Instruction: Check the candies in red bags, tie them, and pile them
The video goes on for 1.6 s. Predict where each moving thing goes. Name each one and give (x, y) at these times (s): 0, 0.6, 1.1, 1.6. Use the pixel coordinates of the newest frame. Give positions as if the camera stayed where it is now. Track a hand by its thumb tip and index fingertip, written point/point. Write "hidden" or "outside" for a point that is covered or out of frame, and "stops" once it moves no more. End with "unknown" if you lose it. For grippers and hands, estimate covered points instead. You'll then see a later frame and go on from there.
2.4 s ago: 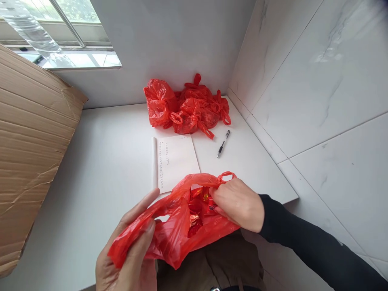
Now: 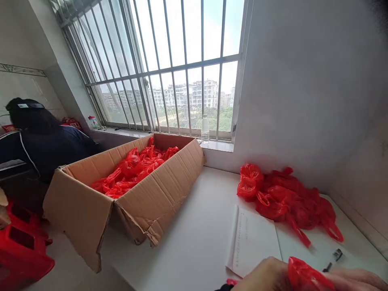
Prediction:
red plastic bag of candies: hidden (303, 290) outside outside

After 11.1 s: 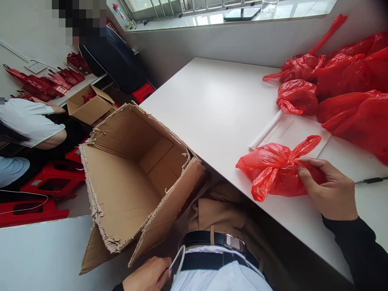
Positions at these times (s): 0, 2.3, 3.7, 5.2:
red plastic bag of candies: (279, 170) (361, 50) stops
black and clear pen: (375, 180) (381, 154) (335, 130) (328, 130)
right hand: (300, 169)/(299, 162) (362, 156)/(374, 154) (295, 132)/(294, 131) (292, 135)/(289, 135)

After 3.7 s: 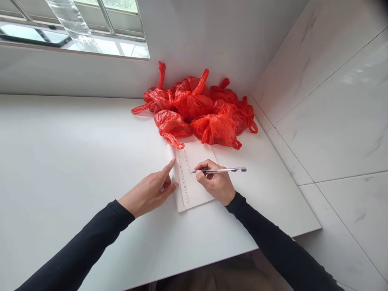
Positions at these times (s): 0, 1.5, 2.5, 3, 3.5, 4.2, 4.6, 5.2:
black and clear pen: (219, 171) (214, 169) (215, 168) (215, 169) (215, 168) (215, 168) (216, 168) (242, 152)
right hand: (197, 173)/(197, 172) (198, 176)/(195, 177) (198, 176)/(196, 176) (198, 178)/(197, 178) (198, 176)/(198, 177) (199, 177)/(199, 178) (199, 177)/(199, 178) (228, 157)/(231, 172)

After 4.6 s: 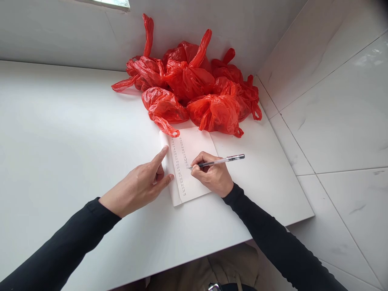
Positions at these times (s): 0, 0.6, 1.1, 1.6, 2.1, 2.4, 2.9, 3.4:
red plastic bag of candies: (215, 113) (215, 113) (215, 113) (215, 113) (233, 124) (252, 210) (248, 257) (236, 258)
black and clear pen: (217, 162) (251, 144) (253, 149) (312, 164) stops
left hand: (171, 176)/(171, 149) (170, 175)/(169, 147) (170, 174)/(166, 148) (161, 167)/(164, 158) (161, 167)/(163, 163) (181, 192)/(186, 175) (244, 271)/(241, 246) (210, 259)/(215, 269)
right hand: (195, 169)/(195, 171) (229, 147)/(231, 164) (236, 153)/(248, 166) (227, 122)/(243, 98) (253, 113)/(248, 105) (284, 200)/(279, 195) (271, 264)/(266, 242) (275, 233)/(279, 237)

